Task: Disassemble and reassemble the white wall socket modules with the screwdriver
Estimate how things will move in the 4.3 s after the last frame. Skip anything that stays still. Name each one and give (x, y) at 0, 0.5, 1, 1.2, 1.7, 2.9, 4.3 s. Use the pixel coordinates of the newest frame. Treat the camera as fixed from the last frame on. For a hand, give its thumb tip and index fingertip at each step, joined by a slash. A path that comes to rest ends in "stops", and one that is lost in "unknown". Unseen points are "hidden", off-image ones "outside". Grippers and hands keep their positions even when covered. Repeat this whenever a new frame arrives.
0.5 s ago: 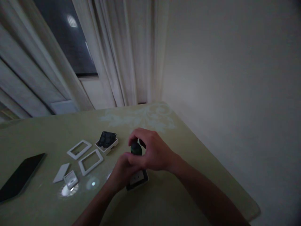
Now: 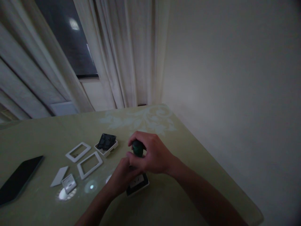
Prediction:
green-handled screwdriver: (138, 149) (139, 148) (140, 148) (142, 147) (142, 148) (144, 147) (160, 144)
left hand: (143, 165)/(142, 166) (142, 163)/(141, 167) (135, 186)/(131, 162) (135, 189)/(132, 164) (135, 190)/(133, 166) (137, 194)/(136, 168) (126, 172)/(123, 159)
right hand: (129, 155)/(129, 148) (127, 154)/(131, 147) (130, 151)/(134, 149) (131, 149)/(135, 148) (131, 148)/(135, 149) (133, 145)/(138, 145) (162, 133)/(167, 139)

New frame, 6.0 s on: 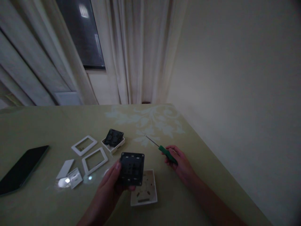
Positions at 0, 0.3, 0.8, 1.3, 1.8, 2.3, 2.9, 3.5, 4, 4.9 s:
green-handled screwdriver: (163, 150) (163, 150) (162, 150) (164, 149) (164, 151) (165, 153) (172, 153) (166, 162) (169, 165) (170, 165)
white-faced socket module with dark rim: (131, 169) (143, 182) (146, 185) (112, 174) (102, 164) (95, 167) stops
white plastic back box: (145, 189) (145, 189) (151, 181) (119, 170) (108, 164) (105, 168) (100, 174) stops
black switch module: (113, 138) (113, 138) (113, 138) (113, 138) (113, 138) (113, 138) (149, 157) (151, 174) (151, 189) (154, 177)
white plastic back box: (114, 147) (114, 147) (114, 147) (114, 147) (114, 147) (115, 145) (148, 164) (152, 187) (146, 170) (151, 193)
left hand: (121, 163)/(128, 163) (140, 187)/(143, 181) (139, 194)/(151, 171) (109, 181)/(120, 161) (96, 172)/(105, 154) (121, 164)/(121, 152) (143, 175)/(152, 171) (146, 182)/(147, 159) (145, 194)/(149, 193) (146, 198)/(145, 163)
right hand: (169, 148)/(167, 150) (169, 147)/(167, 150) (168, 148)/(167, 149) (170, 149)/(168, 149) (170, 150)/(167, 149) (168, 152)/(167, 151) (170, 150)/(171, 148) (158, 164)/(162, 165) (161, 168)/(162, 170) (159, 167)/(164, 167)

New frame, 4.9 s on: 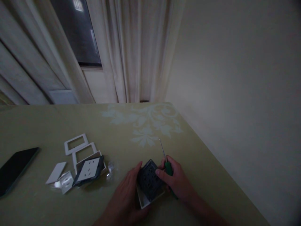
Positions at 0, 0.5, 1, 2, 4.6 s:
green-handled screwdriver: (168, 166) (165, 169) (165, 169) (161, 168) (165, 162)
black switch module: (150, 180) (149, 182) (149, 184) (148, 186) (149, 190)
left hand: (143, 201)/(142, 165) (148, 202)/(145, 167) (145, 201)/(147, 170) (140, 202)/(144, 170) unknown
right hand: (156, 169)/(162, 168) (156, 171)/(161, 174) (157, 175)/(162, 176) (155, 171)/(155, 171) (157, 162)/(157, 166)

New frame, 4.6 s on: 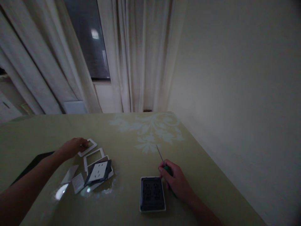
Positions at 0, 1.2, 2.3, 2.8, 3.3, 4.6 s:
green-handled screwdriver: (167, 168) (168, 168) (169, 169) (168, 169) (169, 169) (159, 182)
small metal screw: hidden (142, 186) hidden hidden (144, 194) (144, 194)
right hand: (159, 167)/(160, 171) (160, 166)/(161, 171) (161, 167)/(162, 172) (160, 168)/(161, 172) (160, 168)/(161, 171) (160, 220)/(151, 178)

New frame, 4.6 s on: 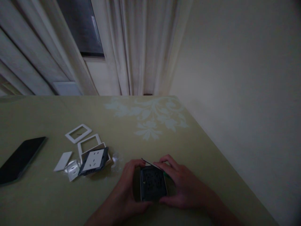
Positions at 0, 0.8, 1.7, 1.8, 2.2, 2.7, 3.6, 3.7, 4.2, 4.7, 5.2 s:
green-handled screwdriver: (161, 170) (173, 165) (173, 168) (173, 167) (170, 169) (165, 173) (160, 140) (164, 154) (154, 151) (151, 156) (154, 183)
black switch module: (153, 183) (158, 176) (158, 181) (157, 180) (156, 179) (152, 180) (152, 180) (152, 180) (152, 182) (152, 182) (144, 185)
white plastic back box: (154, 191) (146, 186) (146, 188) (146, 188) (146, 187) (151, 190) stops
small metal screw: (145, 182) (151, 176) (150, 181) (149, 181) (151, 180) (144, 178) (143, 179) (143, 179) (143, 179) (137, 180) hidden
left hand: (147, 200)/(145, 166) (146, 197)/(146, 164) (147, 200)/(143, 166) (147, 199)/(143, 166) (147, 199)/(144, 165) (142, 197)/(146, 168) (143, 195)/(145, 166) (144, 195)/(146, 167) (143, 195)/(145, 165) (144, 195)/(146, 166) (147, 194)/(148, 171)
right hand: (161, 207)/(152, 166) (167, 197)/(161, 159) (167, 205)/(161, 162) (166, 205)/(160, 162) (164, 203)/(156, 163) (160, 203)/(152, 168) (159, 138)/(178, 118) (159, 139)/(171, 127) (142, 149)/(143, 146) (138, 157)/(139, 154) (141, 185)/(135, 188)

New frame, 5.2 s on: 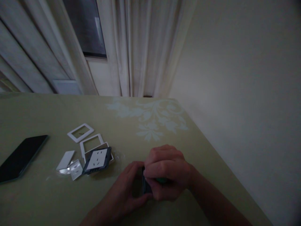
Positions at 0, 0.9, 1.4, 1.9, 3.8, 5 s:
green-handled screwdriver: (161, 180) (143, 165) (150, 165) (149, 164) (149, 165) (144, 162)
black switch module: (147, 185) (152, 181) (151, 180) (153, 180) hidden (150, 182)
white plastic back box: (154, 190) (152, 189) (151, 188) (154, 188) hidden (144, 189)
left hand: (149, 194)/(151, 171) (147, 189)/(150, 171) (145, 190)/(147, 165) (145, 189)/(147, 161) unknown
right hand: (149, 182)/(144, 184) (146, 175)/(130, 154) (155, 170)/(136, 151) (150, 170)/(138, 155) (150, 174)/(137, 154) (148, 168)/(134, 149)

